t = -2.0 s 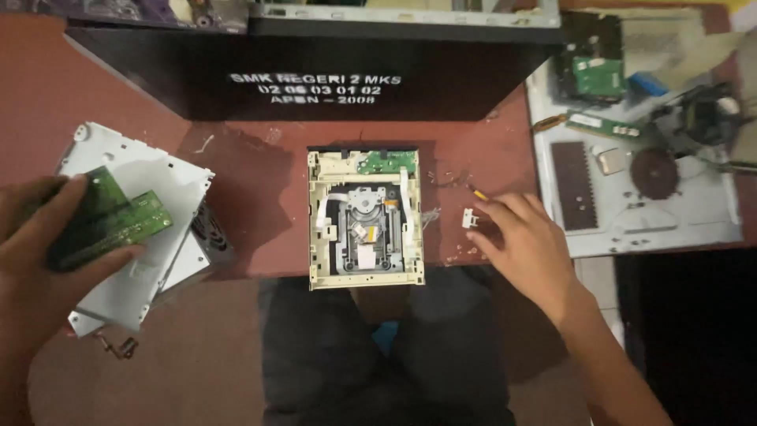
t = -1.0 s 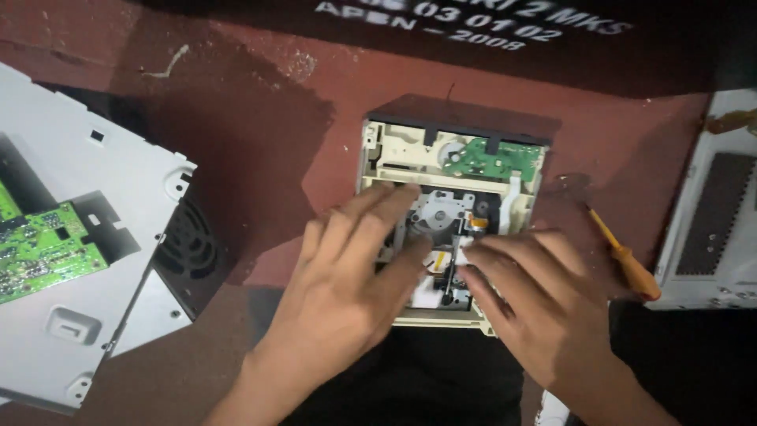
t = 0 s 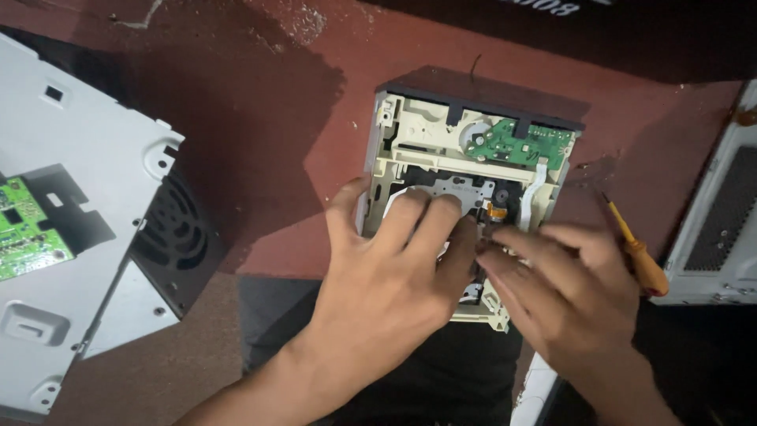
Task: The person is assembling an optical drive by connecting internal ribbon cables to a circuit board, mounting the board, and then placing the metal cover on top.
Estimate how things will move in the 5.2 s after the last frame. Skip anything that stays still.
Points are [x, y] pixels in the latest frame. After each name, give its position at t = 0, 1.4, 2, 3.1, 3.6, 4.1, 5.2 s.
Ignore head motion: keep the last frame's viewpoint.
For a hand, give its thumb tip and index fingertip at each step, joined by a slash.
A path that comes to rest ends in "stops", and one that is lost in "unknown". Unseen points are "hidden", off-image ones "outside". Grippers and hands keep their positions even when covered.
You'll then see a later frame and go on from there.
left hand: [451, 237]/[459, 225] [469, 234]/[468, 235] [444, 240]/[460, 244] [476, 254]/[484, 223] [458, 235]/[476, 238] [470, 232]/[487, 234] [472, 227]/[484, 224]
right hand: [485, 252]/[488, 247] [483, 231]/[497, 247] [545, 250]/[558, 258] [563, 260]/[588, 262] [591, 273]/[608, 281] [588, 272]/[608, 280] [597, 280]/[614, 288]

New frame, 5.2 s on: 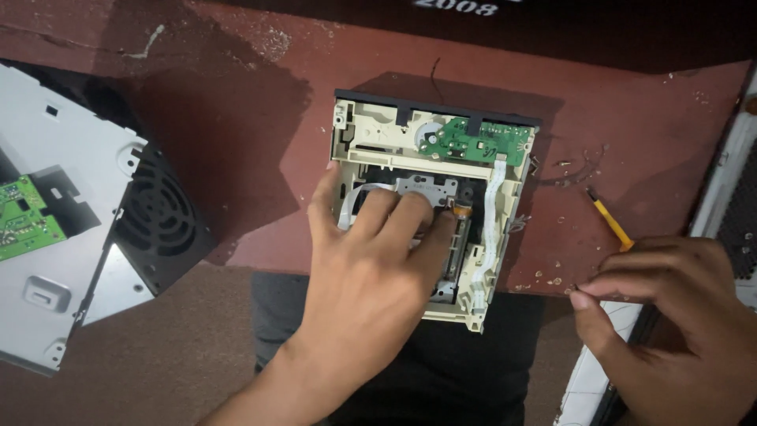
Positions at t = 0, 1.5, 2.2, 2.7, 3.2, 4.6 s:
orange screwdriver with red cap: [614, 225] [614, 225] [614, 225] [614, 225] [614, 225] outside
tiny screw: [575, 288] [538, 282] [487, 247] hidden hidden outside
left hand: [434, 226]/[443, 222] [435, 265]/[431, 265] [452, 272]/[441, 252] [436, 377]/[466, 371] outside outside
right hand: [572, 282]/[588, 290] [528, 283]/[546, 275] [482, 246]/[496, 249] [451, 324]/[463, 367] [612, 298]/[657, 265] outside

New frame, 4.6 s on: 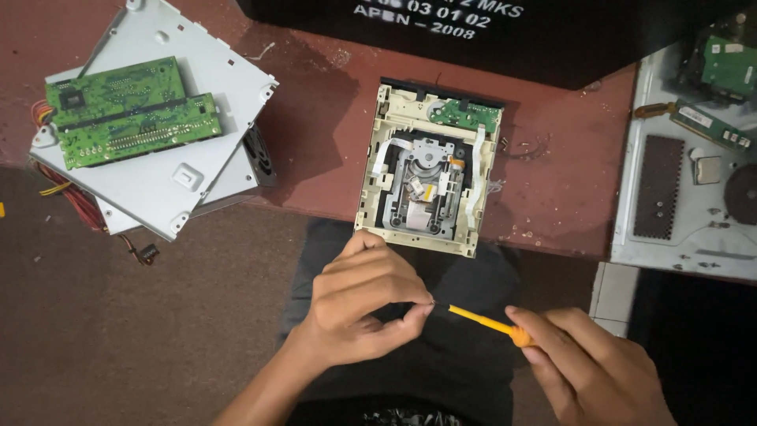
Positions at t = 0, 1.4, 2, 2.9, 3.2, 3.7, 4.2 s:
orange screwdriver with red cap: [506, 330] [572, 335] [621, 247] [495, 130] [497, 129] [494, 129] [485, 145]
tiny screw: [433, 303] [456, 280] [473, 243] hidden hidden hidden hidden
left hand: [433, 295]/[426, 305] [452, 283]/[449, 283] [469, 247]/[475, 222] [451, 168]/[429, 170] [450, 168]/[445, 173] [448, 167]/[435, 171] [439, 175]/[420, 167]
right hand: [534, 343]/[511, 312] [550, 359]/[588, 319] [648, 239]/[663, 210] [460, 125]/[484, 114] [463, 122]/[488, 110] [461, 123]/[485, 113] [472, 166]/[485, 137]

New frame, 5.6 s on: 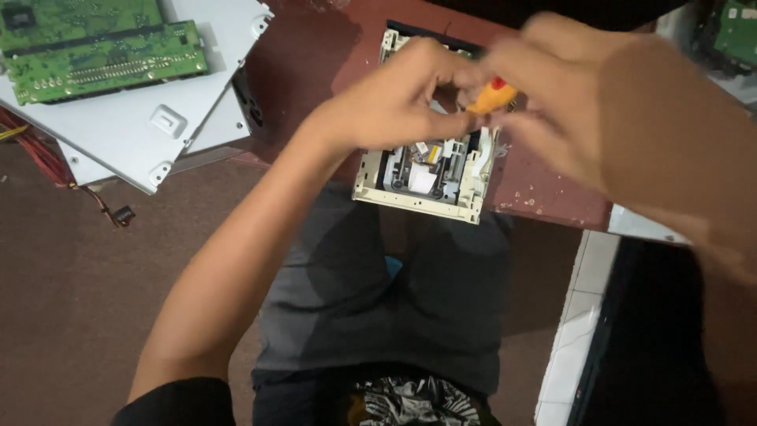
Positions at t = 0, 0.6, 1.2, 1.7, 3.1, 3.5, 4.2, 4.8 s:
green drive circuit board: [101, 45] [101, 45] [101, 45] [101, 45] [148, 25] [254, 66] [443, 93] [454, 77]
orange screwdriver with red cap: [492, 96] [518, 103] [511, 100] [505, 101] [613, 185] [614, 172] stops
left hand: [485, 125]/[479, 128] [501, 149]/[486, 126] [494, 130]/[476, 135] [498, 142]/[474, 134] [182, 81]/outside outside/[331, 26] [485, 62]/[500, 50] [492, 44]/[513, 47]
right hand: [489, 137]/[494, 77] [496, 127]/[604, 133] [495, 131]/[506, 60] [488, 122]/[555, 114] [609, 209]/[644, 199] [510, 192]/[512, 147] [494, 187]/[483, 182] [492, 185]/[477, 170]

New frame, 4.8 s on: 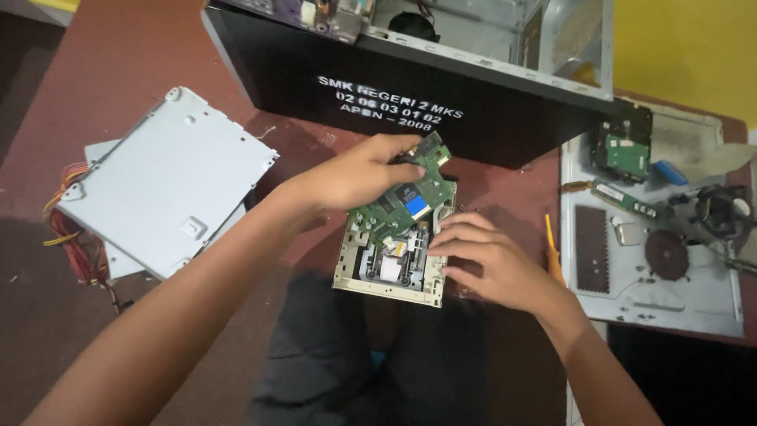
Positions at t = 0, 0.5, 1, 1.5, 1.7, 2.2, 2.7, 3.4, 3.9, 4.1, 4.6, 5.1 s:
green drive circuit board: [400, 193] [407, 187] [391, 182] [389, 191] [389, 196] [387, 201] [394, 210] [397, 213] [400, 211] [398, 213] [398, 213] [393, 196]
long white ribbon cable: [436, 222] [436, 222] [436, 222] [437, 219] [441, 214] [443, 206] [440, 212] [445, 203] [447, 201] [445, 202] [445, 205] [450, 220]
left hand: [422, 172]/[440, 173] [424, 170]/[441, 178] [410, 166]/[388, 166] [410, 178]/[408, 186] [410, 184]/[432, 172] [407, 186]/[413, 192] [414, 187]/[419, 197] [417, 188]/[421, 197] [416, 188]/[419, 199] [416, 185]/[417, 196] [421, 194]/[409, 202] [418, 180]/[413, 190]
right hand: [444, 270]/[430, 258] [442, 264]/[434, 258] [448, 235]/[435, 225] [437, 264]/[432, 259] [464, 219]/[452, 220] [446, 212]/[455, 198] [443, 207]/[441, 204] [445, 201]/[446, 201] [446, 198]/[446, 197] [444, 197]/[444, 197] [443, 200]/[439, 209] [452, 215]/[447, 223]

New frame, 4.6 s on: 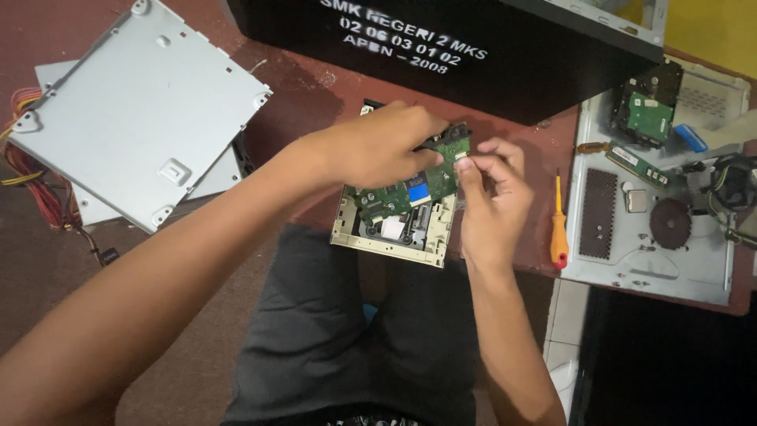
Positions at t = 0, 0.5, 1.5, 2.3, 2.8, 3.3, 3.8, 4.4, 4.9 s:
green drive circuit board: [409, 173] [406, 153] [368, 168] stops
long white ribbon cable: [461, 166] [466, 183] [450, 191] [450, 191] [450, 191] [459, 179] [461, 167] stops
left hand: [438, 152]/[423, 160] [439, 136]/[431, 147] [362, 398]/[365, 413] [376, 387]/[388, 368] [419, 279]/[416, 270] [467, 205]/[467, 206] [468, 189]/[469, 190] [453, 188]/[457, 187] [456, 195]/[456, 193]
right hand: [461, 161]/[455, 170] [472, 177]/[464, 186] [358, 387]/[375, 352] [398, 386]/[405, 362] [454, 374]/[441, 334] [459, 250]/[465, 239] [581, 178]/[609, 146] [443, 198]/[454, 192] [447, 203]/[454, 206]

